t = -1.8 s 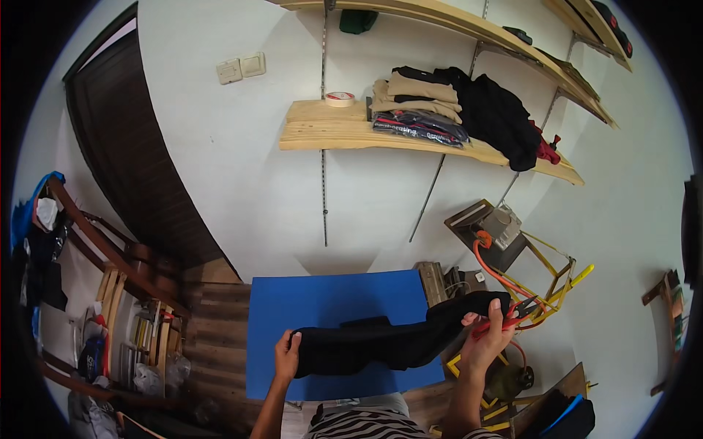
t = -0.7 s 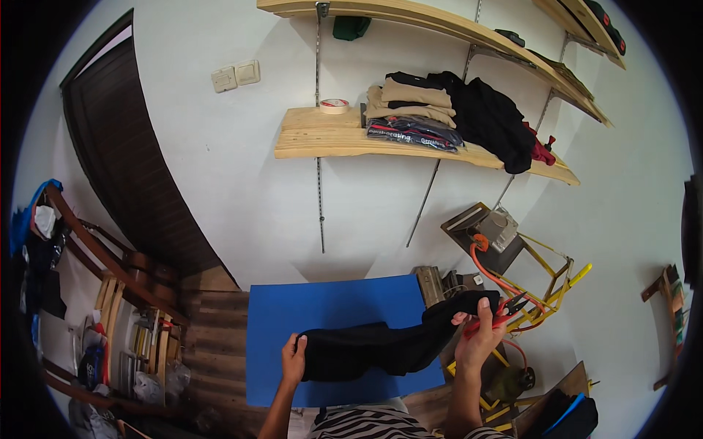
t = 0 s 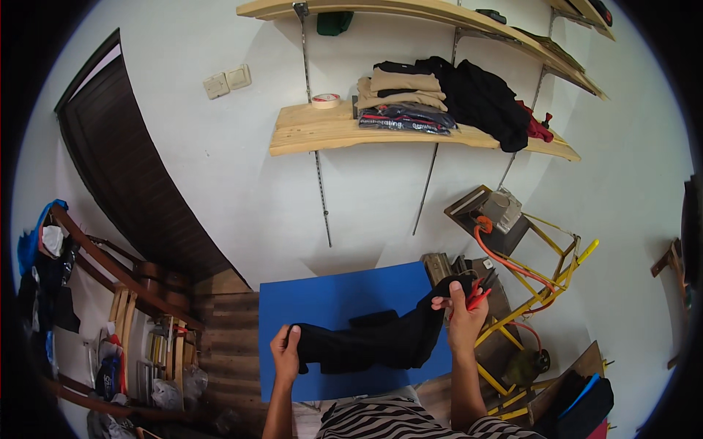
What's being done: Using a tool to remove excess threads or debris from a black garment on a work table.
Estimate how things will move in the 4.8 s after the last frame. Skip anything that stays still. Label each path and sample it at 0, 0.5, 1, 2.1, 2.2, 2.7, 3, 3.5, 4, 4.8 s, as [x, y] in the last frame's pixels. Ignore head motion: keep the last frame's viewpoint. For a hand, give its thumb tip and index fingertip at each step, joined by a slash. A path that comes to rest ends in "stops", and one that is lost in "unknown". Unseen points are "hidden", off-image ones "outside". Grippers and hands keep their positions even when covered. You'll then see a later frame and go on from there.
black garment: [371, 345] [381, 344] [397, 351] [406, 340] [407, 336] [409, 336] [415, 336] [426, 337] [419, 338] [436, 358]
red thread snips: [477, 294] [438, 289] [404, 316] [455, 305] [457, 303] [464, 306] [469, 308] [480, 304] [473, 304] [459, 324]
left hand: [296, 327]/[296, 340] [325, 328]/[321, 339] [387, 328]/[379, 328] [375, 322]/[368, 321] [373, 315]/[366, 313] [379, 312]/[374, 310] [385, 314]/[379, 315] [403, 312]/[394, 316] [397, 322]/[390, 321] [435, 339]/[433, 334]
right hand: [457, 282]/[462, 287] [426, 292]/[437, 299] [390, 334]/[385, 324] [435, 316]/[435, 312] [438, 313]/[439, 309] [445, 313]/[445, 311] [451, 315]/[450, 313] [464, 310]/[462, 309] [454, 311]/[453, 308] [441, 337]/[441, 331]

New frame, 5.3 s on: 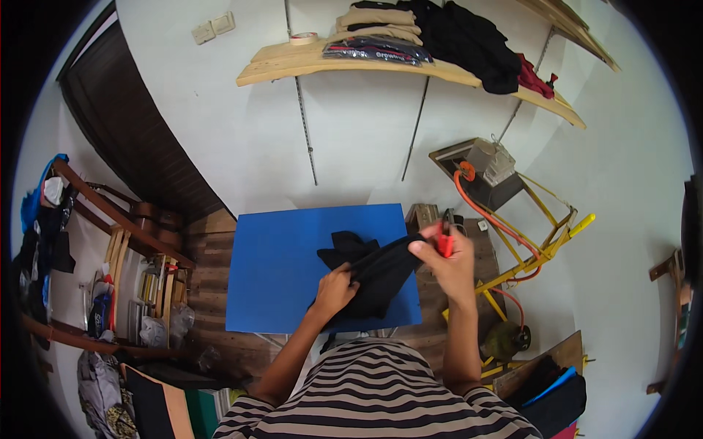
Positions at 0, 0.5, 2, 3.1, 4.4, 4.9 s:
black garment: [373, 279] [387, 253] [371, 283] [360, 289] stops
red thread snips: [446, 236] [512, 163] [400, 253] [389, 278] [386, 273] [385, 273]
left hand: [354, 284]/[350, 277] [271, 294]/[269, 288] [365, 245]/[359, 258] [356, 254]/[359, 270] [354, 250]/[358, 271] [356, 247]/[357, 269]
right hand: [410, 246]/[419, 242] [491, 152]/[494, 152] [376, 259]/[385, 255] [374, 284]/[391, 268] [372, 277]/[387, 266] [374, 277]/[389, 267]

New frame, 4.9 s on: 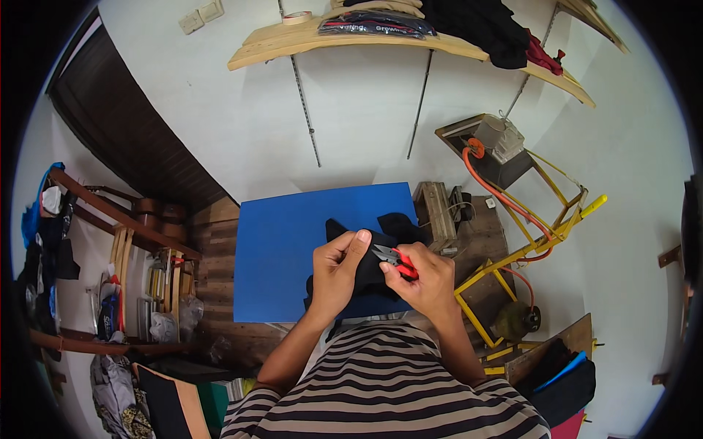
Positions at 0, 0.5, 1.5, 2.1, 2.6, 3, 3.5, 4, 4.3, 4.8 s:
black garment: [369, 275] [367, 277] [372, 276] [362, 287] [362, 293] [361, 289] [361, 282] [375, 265] [376, 264] [383, 256]
red thread snips: [397, 260] [390, 265] [407, 245] [391, 267] [388, 273] [387, 272] [382, 268] [413, 238] [420, 214] [416, 204]
left hand: [365, 233]/[366, 257] [364, 226]/[365, 254] [369, 242]/[375, 262] [359, 239]/[382, 253] [363, 236]/[385, 250] [360, 226]/[375, 247] [350, 212]/[375, 225] [370, 211]/[396, 225] [371, 216]/[390, 231] [364, 224]/[385, 233]
right hand: [384, 264]/[400, 253] [376, 270]/[391, 259] [386, 244]/[393, 252] [381, 277]/[397, 264] [380, 280]/[397, 271] [376, 280]/[393, 270] [374, 274]/[388, 263] [389, 241]/[400, 230] [397, 218]/[401, 228] [394, 205]/[399, 215]

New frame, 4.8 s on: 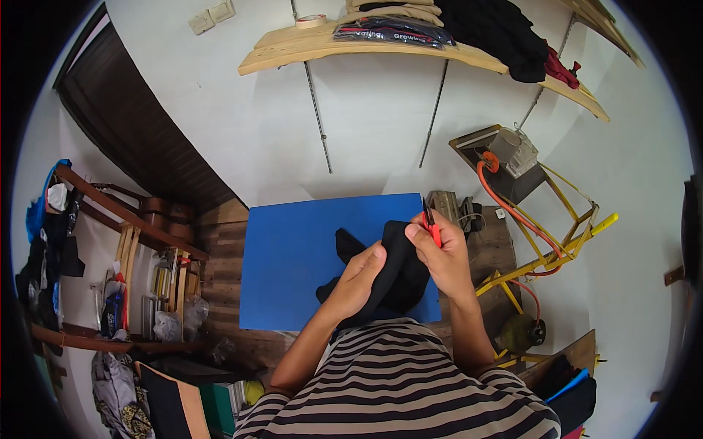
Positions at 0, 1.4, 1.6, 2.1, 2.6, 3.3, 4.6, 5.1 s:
black garment: [395, 279] [381, 302] [381, 303] [379, 308] [375, 310] [372, 305] [387, 286] [373, 291]
red thread snips: [432, 227] [402, 285] [402, 288] [402, 293] [396, 295] [391, 291] [421, 247] [408, 268]
left hand: [378, 245]/[398, 254] [380, 242]/[399, 258] [380, 242]/[398, 259] [379, 236]/[395, 255] [372, 234]/[390, 251] [367, 223]/[380, 244] [385, 254]/[376, 277] [365, 257]/[385, 265]
right hand: [410, 228]/[414, 237] [397, 292]/[411, 282] [397, 295]/[411, 286] [395, 299]/[412, 290] [389, 301]/[408, 290] [382, 298]/[399, 286] [401, 244]/[416, 257] [401, 274]/[411, 270]

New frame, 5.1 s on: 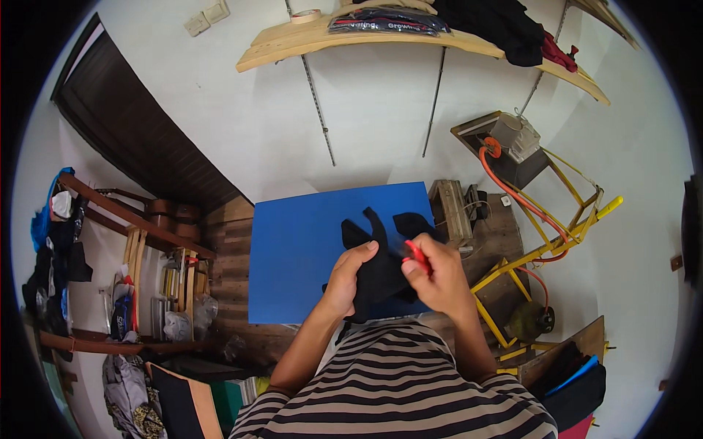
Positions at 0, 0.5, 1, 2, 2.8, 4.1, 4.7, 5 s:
black garment: [379, 277] [382, 287] [385, 286] [386, 289] [387, 292] [402, 286] [404, 279] [395, 273]
red thread snips: [413, 252] [409, 266] [411, 264] [408, 274] [404, 279] [435, 234] [442, 224] [426, 219]
left hand: [370, 243]/[390, 251] [375, 247]/[388, 250] [379, 245]/[391, 249] [378, 229]/[388, 233] [372, 222]/[383, 225] [406, 242]/[404, 251] [398, 254]/[402, 254] [384, 257]/[392, 251]
right hand: [406, 259]/[416, 254] [401, 276]/[411, 264] [404, 275]/[415, 263] [403, 282]/[418, 271] [400, 286]/[417, 277] [412, 236]/[422, 234] [419, 224]/[428, 221] [409, 219]/[417, 219]

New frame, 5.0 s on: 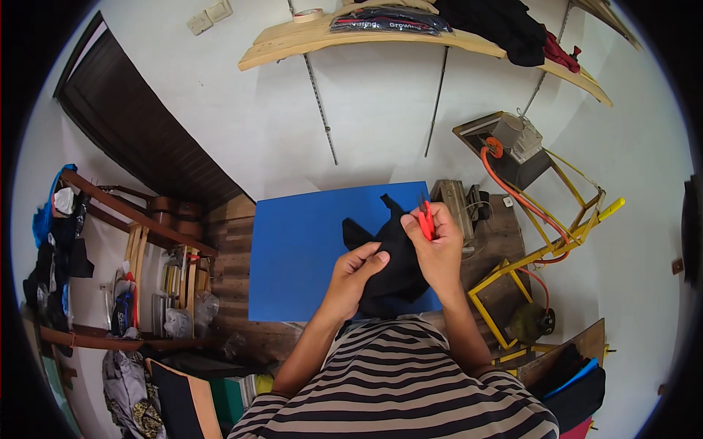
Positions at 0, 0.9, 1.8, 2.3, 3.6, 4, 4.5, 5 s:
black garment: [393, 272] [374, 284] [370, 284] [369, 280] [391, 278] [393, 265] [374, 286] [379, 284]
red thread snips: [425, 218] [402, 256] [393, 265] [392, 264] [425, 230] [432, 231] [400, 263] [401, 267]
left hand: [383, 256]/[391, 250] [369, 266]/[383, 254] [363, 259]/[381, 240] [364, 249]/[382, 227] [391, 247]/[390, 232] [390, 279]/[394, 262] [362, 283]/[379, 260] [372, 284]/[387, 260]
right hand: [409, 218]/[416, 218] [392, 262]/[407, 253] [384, 269]/[396, 262] [381, 270]/[395, 263] [398, 236]/[410, 234] [407, 232]/[419, 229] [389, 269]/[400, 247] [391, 269]/[402, 253]

